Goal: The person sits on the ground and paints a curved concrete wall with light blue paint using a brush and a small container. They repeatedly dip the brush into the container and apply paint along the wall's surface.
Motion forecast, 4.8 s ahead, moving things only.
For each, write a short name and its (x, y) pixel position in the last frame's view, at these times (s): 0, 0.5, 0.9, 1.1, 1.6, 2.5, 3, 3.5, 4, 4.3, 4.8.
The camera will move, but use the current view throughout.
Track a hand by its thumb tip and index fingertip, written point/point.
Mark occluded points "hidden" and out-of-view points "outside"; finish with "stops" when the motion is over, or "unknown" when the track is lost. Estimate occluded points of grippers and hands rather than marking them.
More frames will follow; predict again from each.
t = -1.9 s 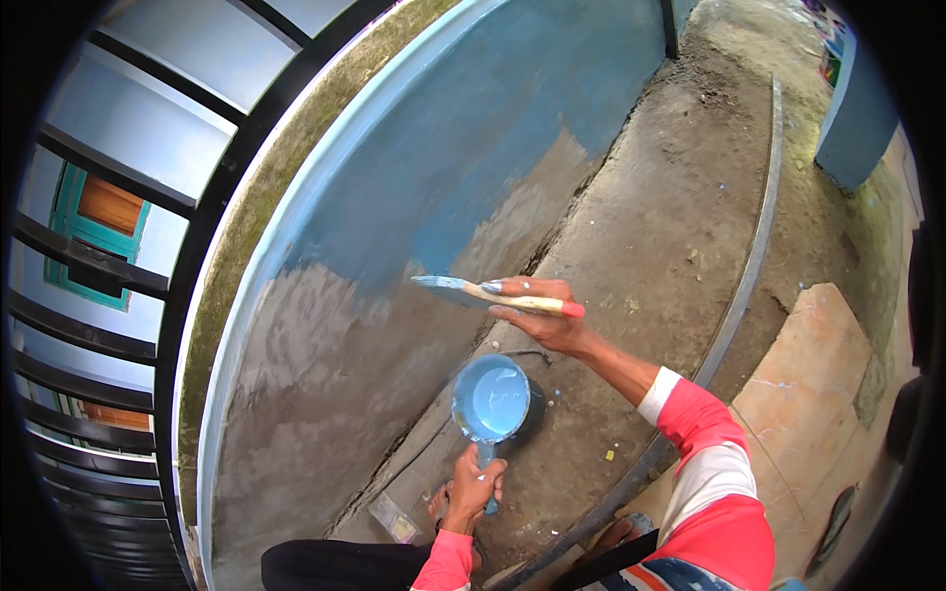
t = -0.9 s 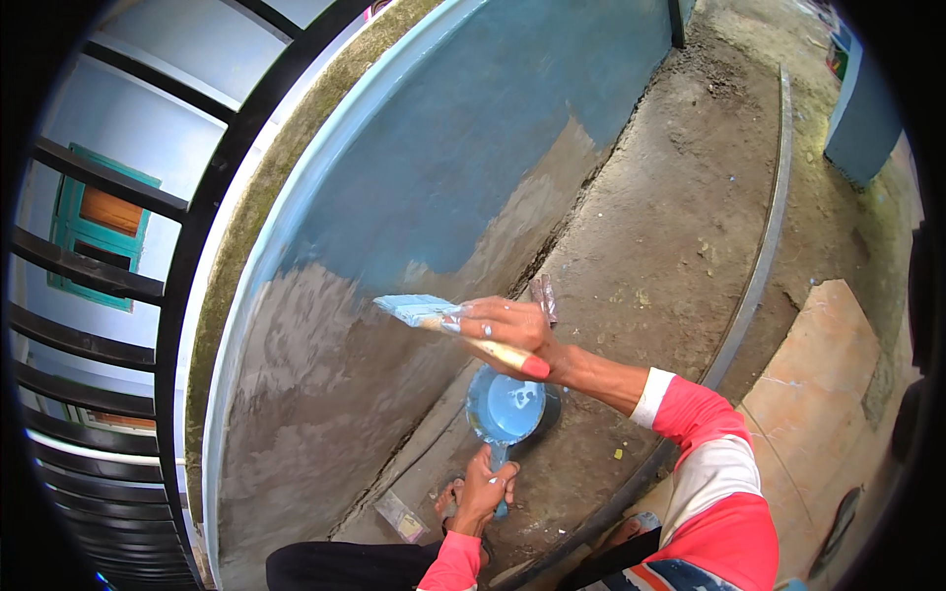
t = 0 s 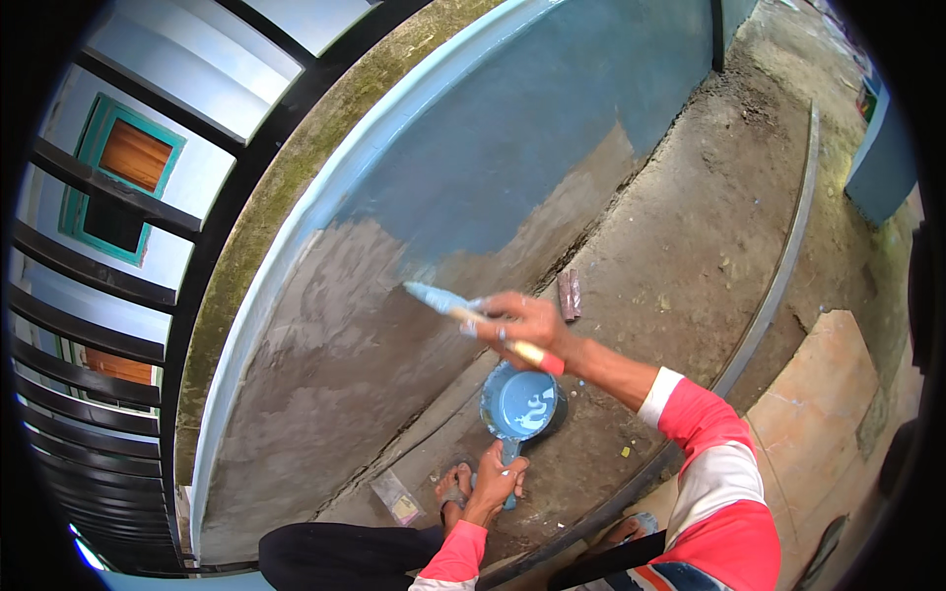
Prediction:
wide wooden paintbrush with red tip: (476, 321) (503, 303) (625, 184) (572, 222) (590, 218) (574, 217) (674, 130) (614, 193) (628, 168) (661, 166) (566, 267)
right hand: (490, 327)/(472, 318) (515, 311)/(502, 302) (614, 201)/(617, 188) (566, 244)/(567, 226) (584, 225)/(588, 215) (565, 237)/(563, 224) (658, 138)/(664, 129) (615, 192)/(616, 180) (633, 167)/(632, 157) (664, 156)/(668, 151) (579, 261)/(577, 250)

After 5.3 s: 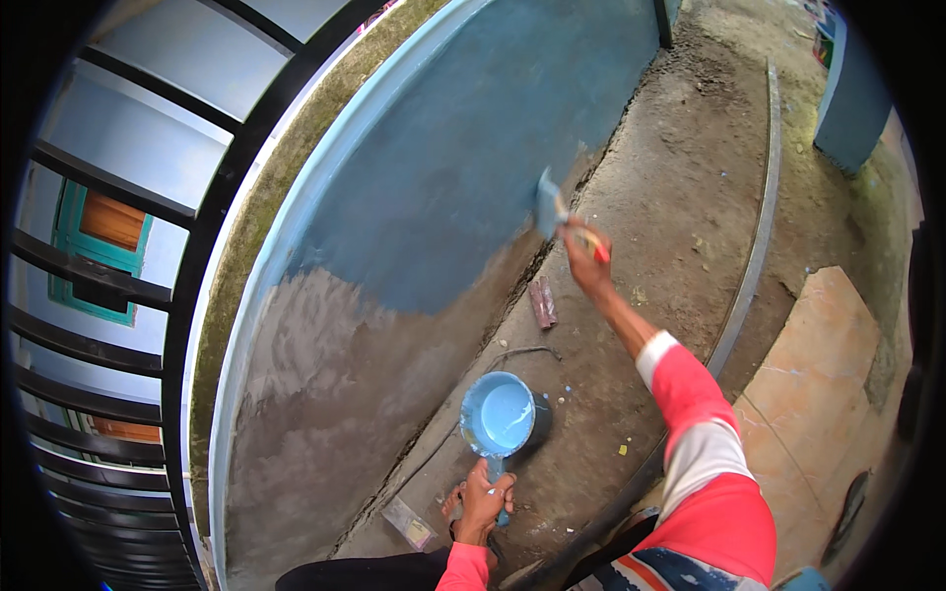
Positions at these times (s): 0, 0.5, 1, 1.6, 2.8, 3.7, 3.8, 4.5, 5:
wide wooden paintbrush with red tip: (566, 220) (524, 336) (507, 362) (509, 402) (593, 204) (524, 300) (523, 288) (480, 368) (548, 264)
blue plastic paint dipper with handle: (500, 415) (513, 394) (516, 395) (512, 393) (488, 408) (482, 426) (481, 429) (470, 438) (475, 434)
left hand: (514, 475)/(507, 464) (528, 456)/(521, 440) (533, 458)/(527, 442) (535, 457)/(528, 437) (507, 468)/(500, 457) (501, 484)/(495, 474) (501, 485)/(496, 476) (488, 491)/(484, 483) (489, 490)/(485, 480)
right hand: (568, 223)/(567, 214) (513, 335)/(517, 313) (506, 377)/(515, 362) (525, 409)/(515, 404) (594, 206)/(603, 196) (521, 295)/(529, 284) (515, 282)/(522, 272) (485, 383)/(476, 378) (540, 275)/(542, 267)

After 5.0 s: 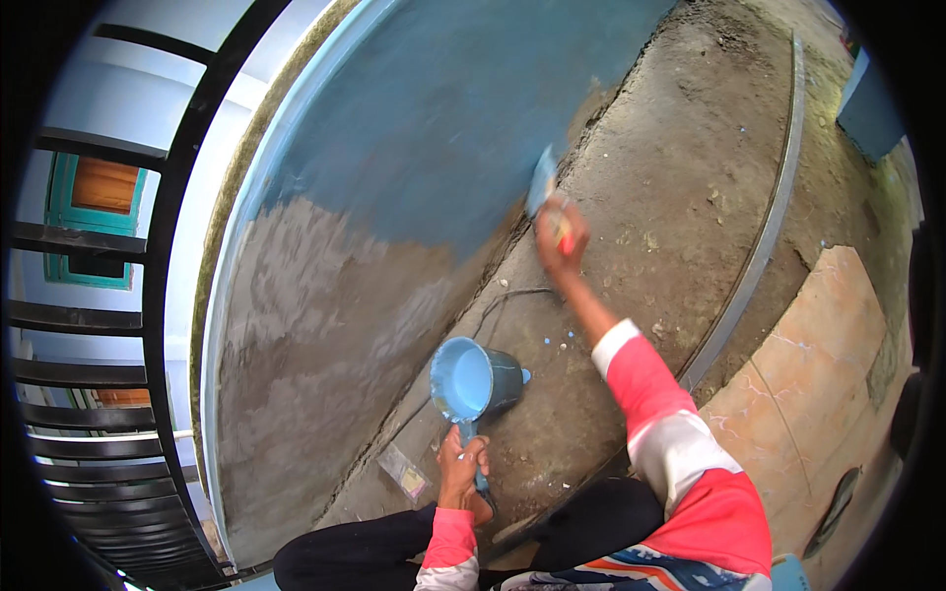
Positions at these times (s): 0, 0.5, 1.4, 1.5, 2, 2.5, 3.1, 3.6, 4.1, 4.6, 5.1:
wide wooden paintbrush with red tip: (551, 202) (588, 165) (565, 198) (589, 161) (574, 176) (566, 194) (573, 205) (610, 118) (623, 104) (618, 107) (622, 119)
right hand: (543, 213)/(545, 205) (580, 172)/(580, 166) (560, 201)/(560, 198) (580, 172)/(579, 171) (564, 189)/(569, 183) (563, 205)/(564, 199) (575, 208)/(580, 193) (612, 120)/(610, 116) (627, 98)/(627, 97) (616, 102)/(617, 98) (628, 116)/(627, 112)

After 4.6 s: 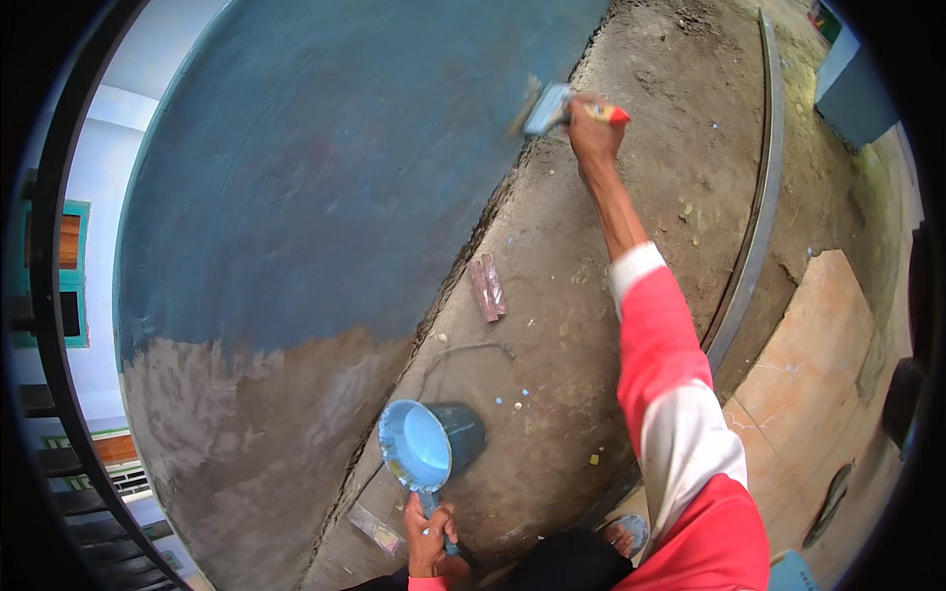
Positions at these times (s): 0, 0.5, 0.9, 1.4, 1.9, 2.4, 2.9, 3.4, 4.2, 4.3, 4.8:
wide wooden paintbrush with red tip: (572, 109) (578, 124) (612, 51) (577, 71) (536, 154) (501, 252) (598, 91) (571, 203) (578, 132) (554, 171) (527, 216)
blue plastic paint dipper with handle: (426, 445) (430, 442) (436, 441) (440, 440) (439, 442) (443, 440) (439, 442) (430, 449) (427, 454) (428, 455) (406, 469)
left hand: (447, 509)/(439, 497) (451, 508)/(445, 489) (454, 506)/(449, 496) (452, 507)/(450, 507) (454, 506)/(452, 506) (456, 507)/(454, 505) (454, 509)/(452, 499) (449, 515)/(442, 500) (448, 519)/(441, 506) (448, 519)/(441, 507) (434, 533)/(426, 514)
right hand: (569, 104)/(571, 99) (584, 120)/(583, 115) (614, 46)/(613, 52) (585, 56)/(584, 59) (531, 140)/(533, 136) (502, 226)/(502, 223) (608, 90)/(603, 89) (577, 209)/(590, 189) (572, 140)/(581, 132) (547, 172)/(556, 162) (519, 219)/(529, 207)

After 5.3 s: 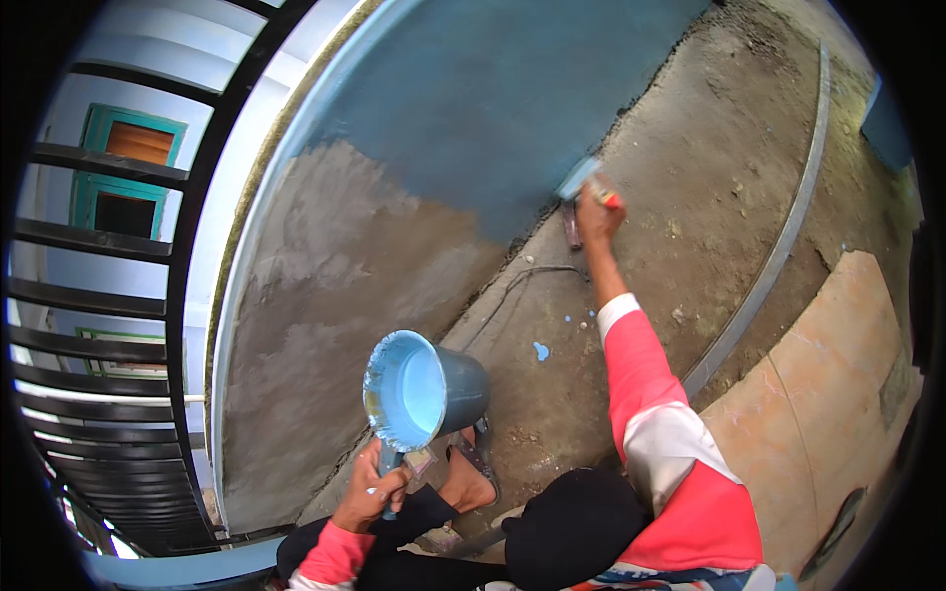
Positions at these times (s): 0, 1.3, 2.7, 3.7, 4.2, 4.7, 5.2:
wide wooden paintbrush with red tip: (590, 185) (500, 317) (541, 299) (308, 338) (402, 141) (317, 338) (364, 201)
blue plastic paint dipper with handle: (418, 390) (502, 327) (461, 322) (456, 348) (463, 358) (473, 359) (479, 360)
left hand: (404, 476)/(409, 446) (485, 389)/(485, 370) (452, 390)/(462, 367) (451, 408)/(455, 390) (452, 417)/(458, 394) (463, 416)/(470, 391) (465, 418)/(470, 395)
right hand: (580, 182)/(587, 184) (490, 321)/(497, 303) (558, 308)/(558, 280) (330, 355)/(300, 333) (407, 163)/(410, 119) (338, 354)/(305, 347) (370, 226)/(368, 186)

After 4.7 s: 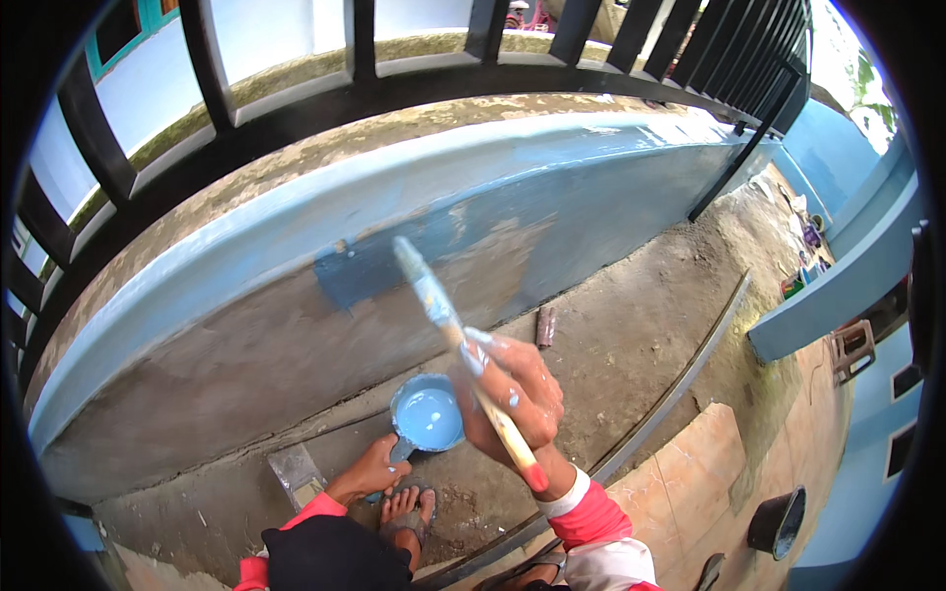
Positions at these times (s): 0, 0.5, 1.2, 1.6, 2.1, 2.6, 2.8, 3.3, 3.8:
wide wooden paintbrush with red tip: (458, 343) (569, 253) (345, 365) (625, 239) (568, 268) (365, 407) (467, 317) (345, 417) (379, 389)
left hand: (411, 468)/(408, 445) (409, 471)/(402, 449) (412, 472)/(413, 454) (407, 471)/(404, 451) (405, 470)/(404, 453) (406, 473)/(409, 448) (400, 477)/(395, 451) (398, 484)/(396, 462) (401, 480)/(395, 448)
right hand: (454, 370)/(464, 349) (562, 274)/(582, 247) (356, 389)/(354, 369) (610, 244)/(625, 233) (558, 287)/(573, 274) (381, 428)/(373, 409) (460, 348)/(473, 338) (361, 429)/(350, 418) (367, 413)/(366, 400)

